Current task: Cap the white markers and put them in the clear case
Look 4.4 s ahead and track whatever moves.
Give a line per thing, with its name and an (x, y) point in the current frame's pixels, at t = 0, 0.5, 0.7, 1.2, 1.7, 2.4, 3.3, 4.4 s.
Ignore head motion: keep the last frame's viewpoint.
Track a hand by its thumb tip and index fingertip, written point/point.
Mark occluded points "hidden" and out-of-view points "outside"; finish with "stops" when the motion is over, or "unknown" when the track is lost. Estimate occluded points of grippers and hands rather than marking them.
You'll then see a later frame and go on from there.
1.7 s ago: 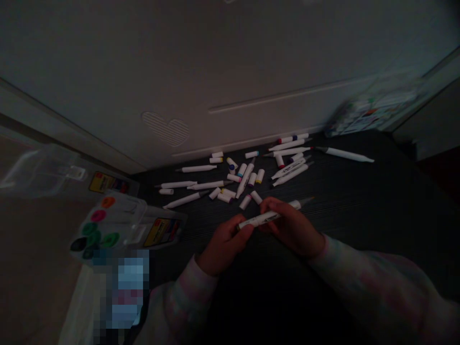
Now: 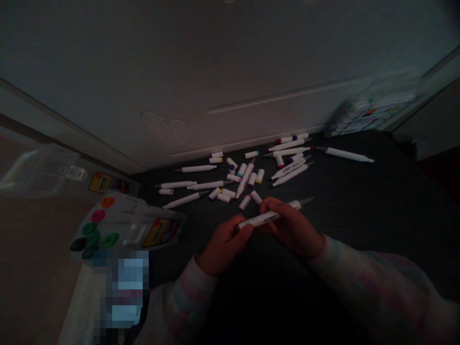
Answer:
left hand: (254, 224)/(246, 238) (253, 225)/(247, 239) (254, 225)/(247, 239) (256, 228)/(248, 242) (257, 228)/(249, 242) (261, 229)/(254, 242) (203, 174)/(181, 165) (194, 180)/(188, 173)

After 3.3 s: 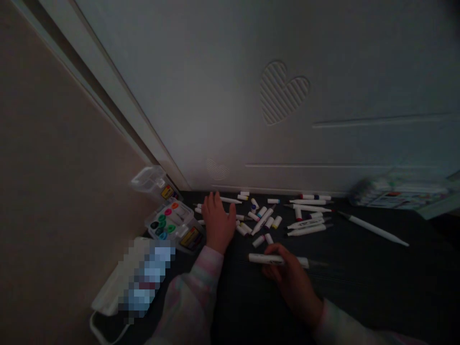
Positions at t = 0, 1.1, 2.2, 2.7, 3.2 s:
uncapped white marker: (238, 218) (238, 218) (239, 213) (249, 212) (256, 210)
left hand: (232, 204)/(218, 193) (224, 207)/(221, 201) (218, 212)/(224, 208) (233, 215)/(237, 212) (244, 216)/(247, 212)

